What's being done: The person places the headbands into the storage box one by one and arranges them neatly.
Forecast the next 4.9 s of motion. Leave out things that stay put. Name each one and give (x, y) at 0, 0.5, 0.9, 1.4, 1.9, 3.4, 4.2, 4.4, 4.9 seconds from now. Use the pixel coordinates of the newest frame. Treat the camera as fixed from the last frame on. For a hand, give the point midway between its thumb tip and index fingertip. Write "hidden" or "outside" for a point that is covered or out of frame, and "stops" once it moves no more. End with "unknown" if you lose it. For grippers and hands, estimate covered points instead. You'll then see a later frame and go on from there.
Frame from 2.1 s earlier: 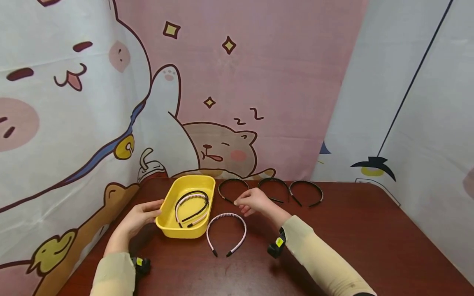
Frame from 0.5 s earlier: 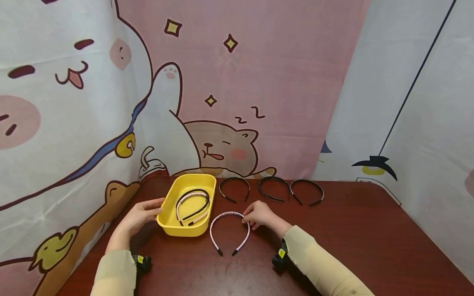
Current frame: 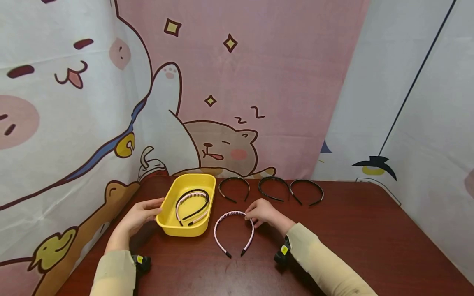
pink toothed headband: (234, 231) (237, 228) (240, 220) (243, 212) (243, 207) (241, 201) (236, 194) (234, 192) (228, 190)
right hand: (250, 218) (253, 214) (257, 206) (260, 199) (261, 194) (259, 188) (254, 181) (253, 180) (246, 178)

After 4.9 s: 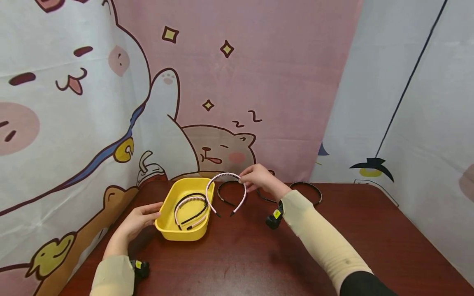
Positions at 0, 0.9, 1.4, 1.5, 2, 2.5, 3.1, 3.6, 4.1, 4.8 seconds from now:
pink toothed headband: (226, 192) (214, 188) (208, 188) (207, 188) (200, 190) (196, 193) (193, 198) (190, 201) stops
right hand: (244, 181) (232, 175) (226, 175) (226, 175) (219, 178) (215, 181) (211, 186) (208, 189) stops

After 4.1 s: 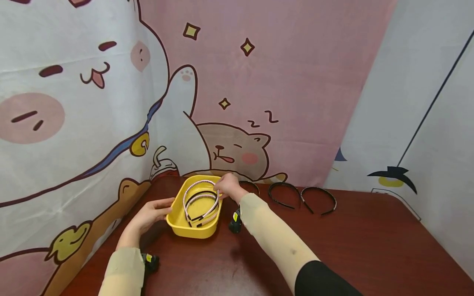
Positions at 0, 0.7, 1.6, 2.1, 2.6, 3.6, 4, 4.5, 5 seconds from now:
right hand: (219, 190) (218, 190) (217, 190) (219, 188) (229, 183) (292, 183) (319, 182) (333, 186) (342, 189)

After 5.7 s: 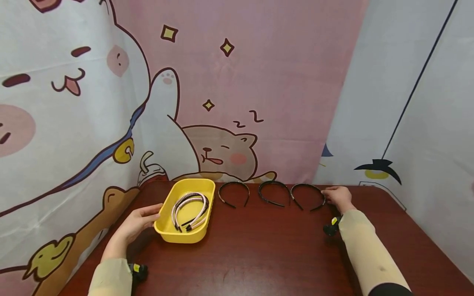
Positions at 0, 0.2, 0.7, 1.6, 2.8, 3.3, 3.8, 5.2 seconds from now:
black headband: (308, 197) (308, 197) (307, 197) (307, 199) (309, 194) (309, 191) (306, 188) (294, 194)
right hand: (329, 192) (329, 194) (329, 198) (330, 196) (331, 190) (331, 186) (328, 183) (316, 188)

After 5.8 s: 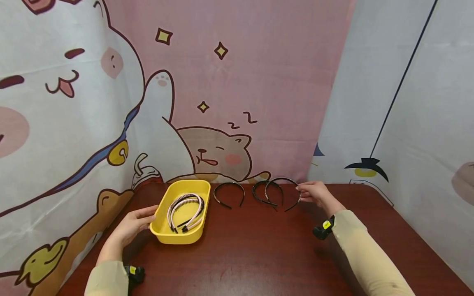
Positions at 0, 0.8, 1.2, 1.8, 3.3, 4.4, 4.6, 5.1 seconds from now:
black headband: (283, 194) (276, 195) (272, 195) (265, 194) (238, 196) (227, 198) (225, 198) (216, 197)
right hand: (303, 187) (296, 188) (292, 188) (284, 186) (257, 188) (246, 189) (244, 188) (235, 187)

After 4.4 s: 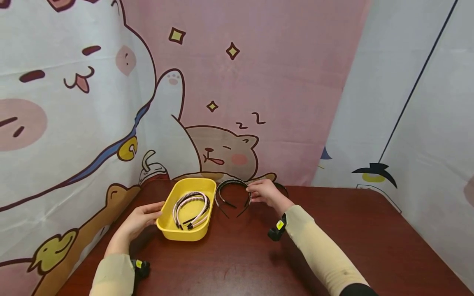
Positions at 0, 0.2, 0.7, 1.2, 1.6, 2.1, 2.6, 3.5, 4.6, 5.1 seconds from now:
black headband: (233, 197) (231, 197) (222, 196) (217, 196) (211, 196) (204, 195) (199, 197) (193, 201) (193, 209) (193, 209)
right hand: (252, 189) (250, 189) (241, 187) (236, 186) (231, 186) (224, 186) (219, 187) (211, 191) (211, 192) (227, 182)

